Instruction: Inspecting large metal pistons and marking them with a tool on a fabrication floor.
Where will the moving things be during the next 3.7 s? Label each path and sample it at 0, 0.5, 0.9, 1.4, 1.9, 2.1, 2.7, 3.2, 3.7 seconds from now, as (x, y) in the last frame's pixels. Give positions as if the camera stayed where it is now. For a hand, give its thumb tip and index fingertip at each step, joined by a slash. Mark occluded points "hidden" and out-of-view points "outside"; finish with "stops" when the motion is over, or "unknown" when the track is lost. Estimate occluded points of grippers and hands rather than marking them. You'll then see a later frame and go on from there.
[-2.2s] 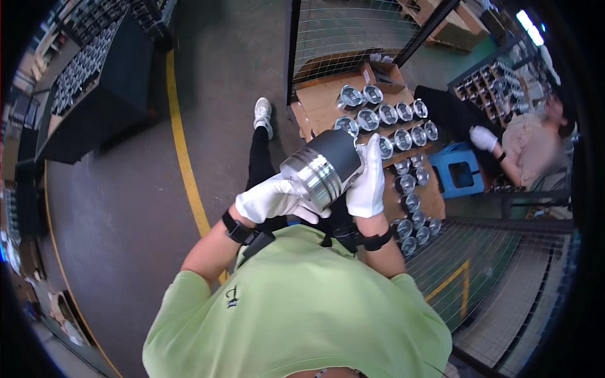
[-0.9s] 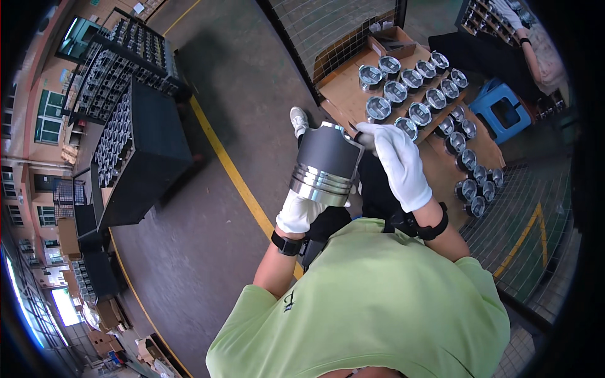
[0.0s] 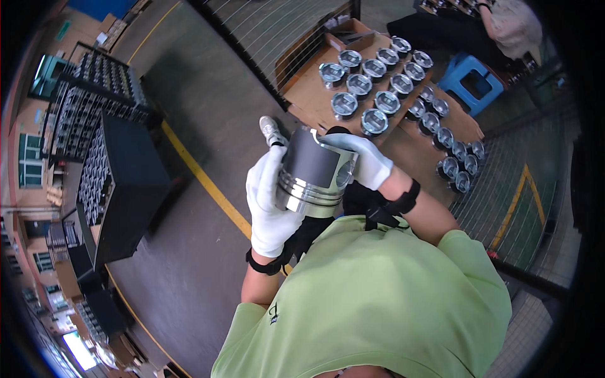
large metal piston: (316, 173) (304, 163) (298, 157) (296, 161) (313, 162) (318, 153) (282, 186) (296, 176) (334, 144)
left hand: (304, 185)/(279, 150) (284, 180)/(305, 157) (300, 171)/(266, 133) (295, 169)/(261, 134) (303, 178)/(281, 141) (302, 169)/(283, 134) (242, 172)/(269, 149) (255, 155)/(292, 144) (309, 129)/(337, 130)
right hand: (334, 134)/(317, 144) (335, 119)/(326, 113) (334, 131)/(322, 124) (336, 133)/(319, 129) (343, 123)/(319, 132) (352, 127)/(327, 120) (313, 218)/(296, 140) (320, 207)/(312, 127) (341, 156)/(340, 132)

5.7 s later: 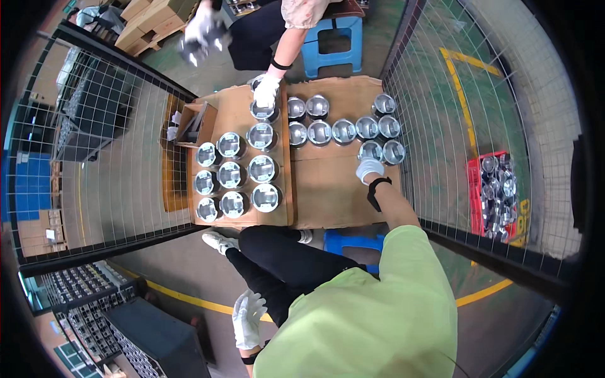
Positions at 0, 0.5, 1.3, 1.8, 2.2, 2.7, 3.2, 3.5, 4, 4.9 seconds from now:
large metal piston: (371, 152) (369, 163) (376, 168) (362, 157) (369, 146) (362, 153) (361, 160) (347, 195) (296, 232) (229, 336)
left hand: (244, 302)/(248, 292) (251, 315)/(254, 307) (252, 317)/(255, 310) (254, 317)/(257, 309) (258, 319)/(261, 311) (255, 311)/(259, 305) (259, 309)/(263, 301) (258, 309)/(260, 301) (258, 308)/(257, 292) (226, 332)/(237, 310)
right hand: (360, 169)/(361, 167) (359, 167)/(358, 163) (376, 168)/(371, 163) (367, 153)/(360, 151) (355, 160)/(352, 149) (371, 146)/(361, 145) (376, 162)/(363, 158) (364, 179)/(351, 182) (294, 198)/(278, 213) (208, 331)/(205, 325)

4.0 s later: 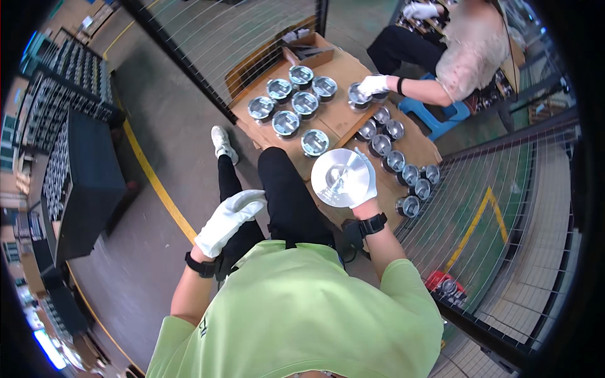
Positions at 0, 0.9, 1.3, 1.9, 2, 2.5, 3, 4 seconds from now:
large metal piston: (340, 178) (214, 205) (205, 201) (208, 194) (208, 194) (212, 193) (225, 191) (237, 186)
left hand: (258, 205)/(263, 194) (210, 200)/(243, 190) (199, 199)/(231, 187) (202, 199)/(201, 169) (197, 197)/(202, 170) (202, 198)/(189, 167) (211, 195)/(203, 160) (230, 202)/(191, 169)
right hand: (363, 155)/(346, 152) (225, 174)/(218, 170) (219, 187)/(214, 174) (226, 178)/(227, 161) (227, 179)/(229, 163) (239, 163)/(230, 155) (244, 160)/(229, 155) (259, 152)/(249, 150)

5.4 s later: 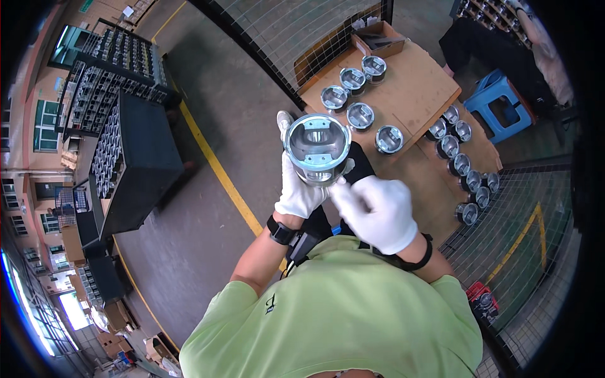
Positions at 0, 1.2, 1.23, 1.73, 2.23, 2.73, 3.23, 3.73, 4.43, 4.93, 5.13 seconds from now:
large metal piston: (318, 147) (313, 129) (311, 133) (267, 216) (258, 217) (256, 214) (271, 164) (257, 155) (253, 161) (251, 164) (257, 162)
left hand: (289, 138)/(329, 133) (266, 140)/(322, 125) (259, 143)/(315, 124) (196, 225)/(221, 150) (196, 225)/(210, 157) (199, 226)/(208, 159) (220, 176)/(257, 141) (223, 173)/(264, 141) (190, 194)/(218, 150) (234, 163)/(261, 143) (245, 156)/(265, 140)
right hand: (338, 192)/(358, 203) (338, 195)/(362, 211) (334, 194)/(358, 208) (300, 236)/(302, 205) (289, 232)/(294, 194) (284, 226)/(292, 192) (295, 223)/(310, 223) (302, 222)/(317, 226) (287, 227)/(303, 230) (350, 137)/(357, 131) (348, 125)/(351, 114)

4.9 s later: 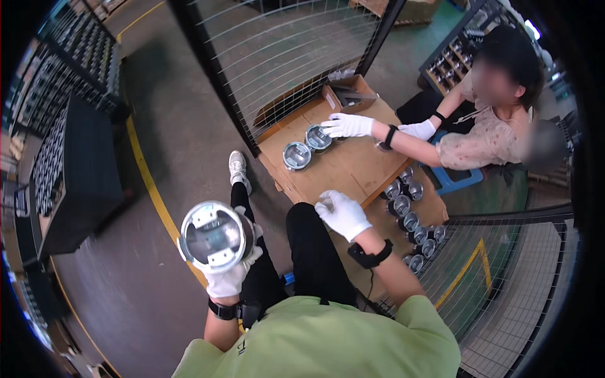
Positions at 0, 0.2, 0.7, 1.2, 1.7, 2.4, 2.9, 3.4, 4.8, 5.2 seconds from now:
large metal piston: (297, 156) (297, 156) (301, 161) (377, 153) (399, 133) stops
large metal piston: (216, 236) (220, 229) (219, 217) (235, 213) (236, 221) (230, 227) (231, 237) (218, 262) (202, 267) (172, 271)
small cardboard box of tools: (349, 94) (349, 94) (349, 94) (349, 94) (352, 91) (333, 194) (339, 192) stops
pen-shaped marking tool: hidden hidden hidden hidden hidden hidden hidden hidden (300, 311) (310, 357)
left hand: (198, 234)/(228, 212) (206, 220)/(228, 202) (205, 208)/(228, 194) (212, 200)/(239, 188) (211, 212)/(237, 198) (209, 217)/(238, 201) (209, 233)/(231, 220) (184, 262)/(220, 241) (175, 274)/(215, 252) (145, 297)/(149, 259)
right hand: (317, 207)/(323, 199) (311, 186)/(315, 175) (296, 169)/(302, 167) (367, 158)/(373, 157) (345, 115)/(350, 103) (333, 175)/(332, 176) (334, 171)/(339, 172) (315, 182)/(314, 177) (298, 311)/(295, 313) (281, 352)/(269, 337)

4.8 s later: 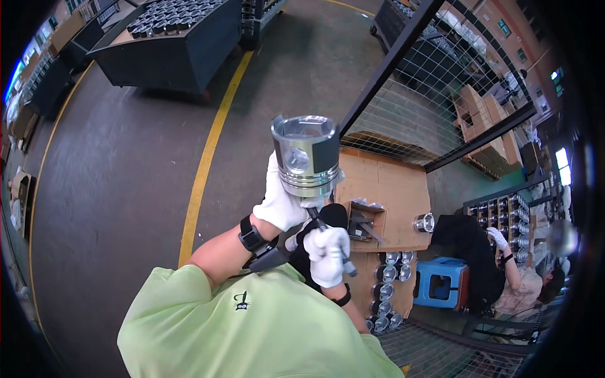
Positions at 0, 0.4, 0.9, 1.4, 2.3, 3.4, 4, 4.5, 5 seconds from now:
large metal piston: (306, 155) (295, 134) (290, 137) (287, 132) (285, 172) (331, 320) outside hidden hidden
pen-shaped marking tool: (332, 243) (355, 254) (345, 252) (335, 236) (357, 234) hidden hidden hidden hidden
left hand: (279, 143)/(326, 154) (250, 127)/(283, 115) (244, 129)/(276, 115) (265, 130)/(305, 134) (275, 158)/(300, 166) (375, 280)/(359, 291) (367, 224)/(359, 238) (335, 194)/(339, 204) (284, 181)/(288, 186)
right hand: (335, 239)/(322, 245) (340, 235)/(334, 221) (319, 228)/(320, 220) (322, 225)/(332, 213) (356, 231)/(361, 226) (334, 329)/(327, 330) outside (303, 362)/(304, 364) (298, 312)/(298, 310)

